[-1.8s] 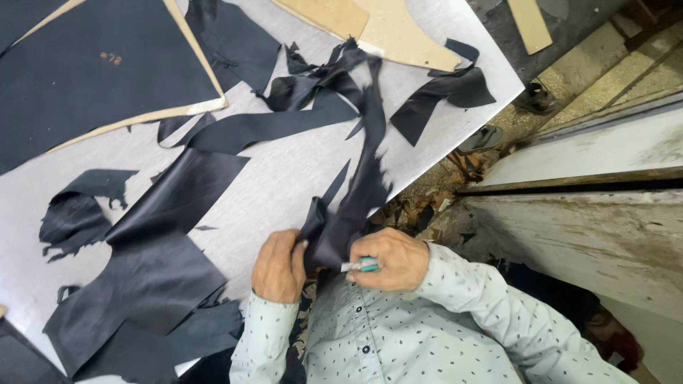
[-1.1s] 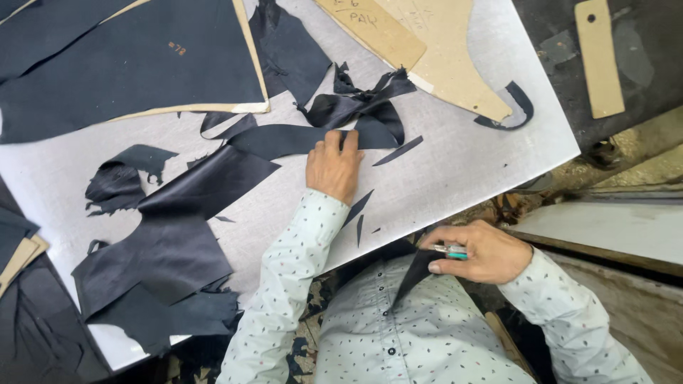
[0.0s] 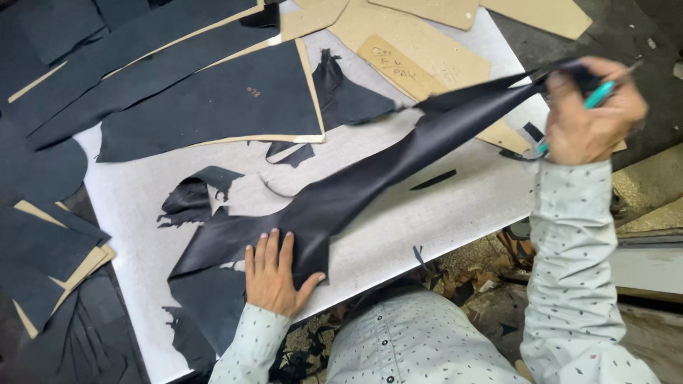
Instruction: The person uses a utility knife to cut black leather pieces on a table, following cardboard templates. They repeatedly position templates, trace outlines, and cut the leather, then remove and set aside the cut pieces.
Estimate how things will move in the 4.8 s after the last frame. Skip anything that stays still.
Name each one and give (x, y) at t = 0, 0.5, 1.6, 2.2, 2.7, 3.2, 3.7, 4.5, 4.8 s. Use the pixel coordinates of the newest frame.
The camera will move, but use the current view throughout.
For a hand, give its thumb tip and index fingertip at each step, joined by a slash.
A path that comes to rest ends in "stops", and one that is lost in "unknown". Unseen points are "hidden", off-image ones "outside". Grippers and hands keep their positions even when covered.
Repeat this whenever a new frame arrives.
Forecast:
long irregular black leather offcut: (341, 197) (279, 138) (361, 224) (368, 229) (354, 241) (354, 201) (327, 153) (394, 198) (398, 196)
left hand: (313, 271)/(285, 235) (88, 280)/(107, 250) (379, 277)/(341, 232) (215, 305)/(175, 293) (192, 289)/(173, 287) unknown

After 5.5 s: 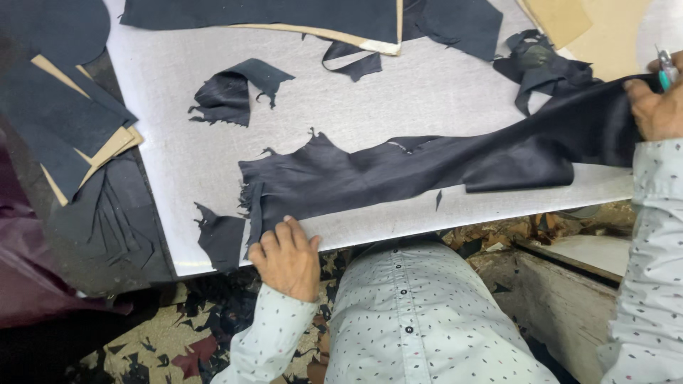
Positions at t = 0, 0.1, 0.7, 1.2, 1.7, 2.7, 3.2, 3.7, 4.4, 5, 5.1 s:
long irregular black leather offcut: (448, 163) (451, 162) (421, 205) stops
wide marked leather panel on cardboard template: (267, 13) (267, 13) (267, 13) (267, 13) (267, 13) outside outside outside outside outside outside
left hand: (320, 240)/(288, 216) (345, 235)/(303, 203) (327, 224)/(264, 194) (329, 267)/(267, 248) (146, 245)/(110, 233) outside outside outside outside outside outside
right hand: (632, 83)/(655, 70) (622, 99)/(643, 79) (432, 216)/(442, 170) (430, 209)/(442, 163) (435, 206)/(444, 169) outside outside outside outside outside outside

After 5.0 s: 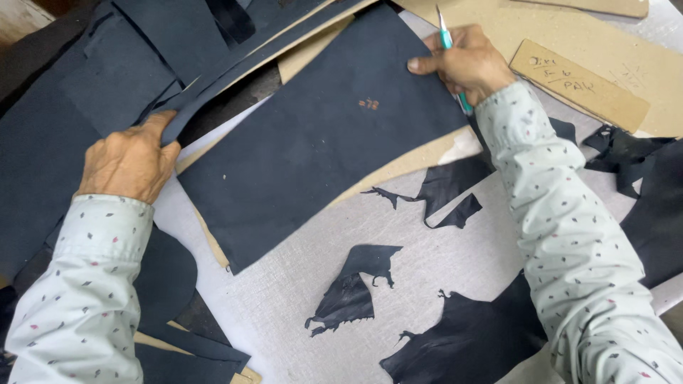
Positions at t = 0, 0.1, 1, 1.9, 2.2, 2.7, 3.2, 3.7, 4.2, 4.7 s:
wide marked leather panel on cardboard template: (320, 139) (317, 115) (348, 131) stops
long narrow leather panels with cardboard templates: (251, 51) (250, 59) (304, 135) hidden hidden hidden (192, 267) stops
rectangular dark leather piece: (187, 365) (187, 365) (187, 365) (187, 365) (187, 365) (187, 365) (187, 365) (187, 365) outside outside
rectangular cardboard template with hole: hidden hidden hidden hidden hidden outside outside outside outside (185, 380)
left hand: (176, 149)/(168, 116) (177, 146)/(165, 115) (283, 209)/(233, 160) outside outside outside outside outside outside outside
right hand: (414, 67)/(423, 55) (409, 44)/(423, 37) (572, 152)/(576, 139) outside/(588, 345) outside outside outside outside outside outside

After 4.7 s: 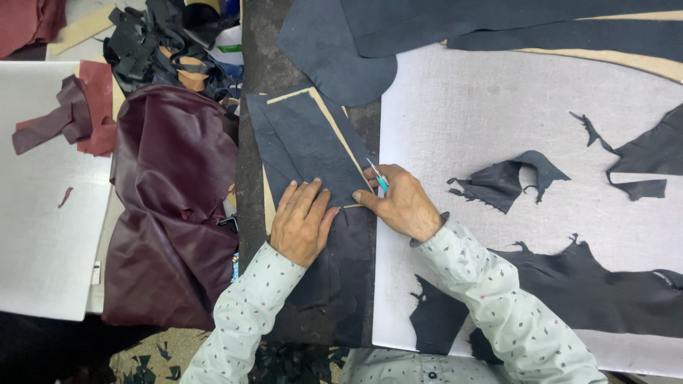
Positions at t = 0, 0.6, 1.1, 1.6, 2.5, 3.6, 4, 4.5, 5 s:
rectangular dark leather piece: (317, 147) (398, 153) (514, 340) (602, 332) (514, 258) stops
rectangular cardboard template with hole: (339, 139) (421, 132) (469, 348) (620, 349) (583, 302) (586, 303) (590, 305) (594, 303) (583, 312)
left hand: (334, 211)/(325, 191) (357, 229)/(324, 181) (462, 318)/(464, 280) (569, 355)/(580, 322) (556, 341)/(561, 322) (562, 338)/(553, 325) (567, 339)/(555, 325) (564, 338)/(562, 329) outside/(628, 330)
right hand: (355, 198)/(369, 176) (464, 201)/(461, 185) (591, 376)/(574, 354) (675, 341)/(663, 329) (671, 301)/(675, 291) (667, 352)/(673, 330) (668, 357)/(675, 334) (677, 355)/(681, 333) (676, 339)/outside

